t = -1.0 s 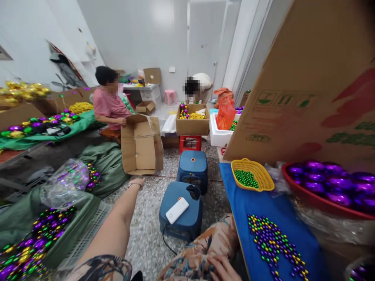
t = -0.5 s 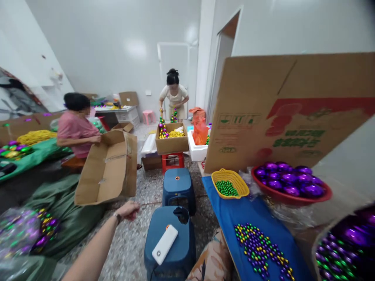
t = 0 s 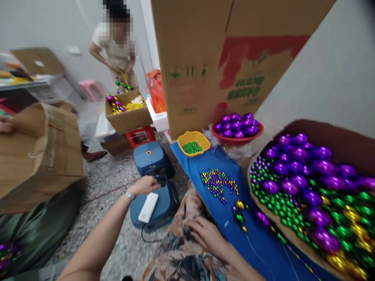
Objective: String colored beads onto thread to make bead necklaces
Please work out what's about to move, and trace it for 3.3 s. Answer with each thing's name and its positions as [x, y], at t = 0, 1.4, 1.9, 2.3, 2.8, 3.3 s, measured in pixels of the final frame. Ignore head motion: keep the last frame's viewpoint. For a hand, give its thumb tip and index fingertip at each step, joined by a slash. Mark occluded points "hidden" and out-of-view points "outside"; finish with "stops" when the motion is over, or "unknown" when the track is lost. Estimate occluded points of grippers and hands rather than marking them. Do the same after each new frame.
right hand: [196, 237]/[187, 231] [190, 220]/[186, 216] [190, 232]/[186, 229] [224, 254]/[218, 242] outside outside

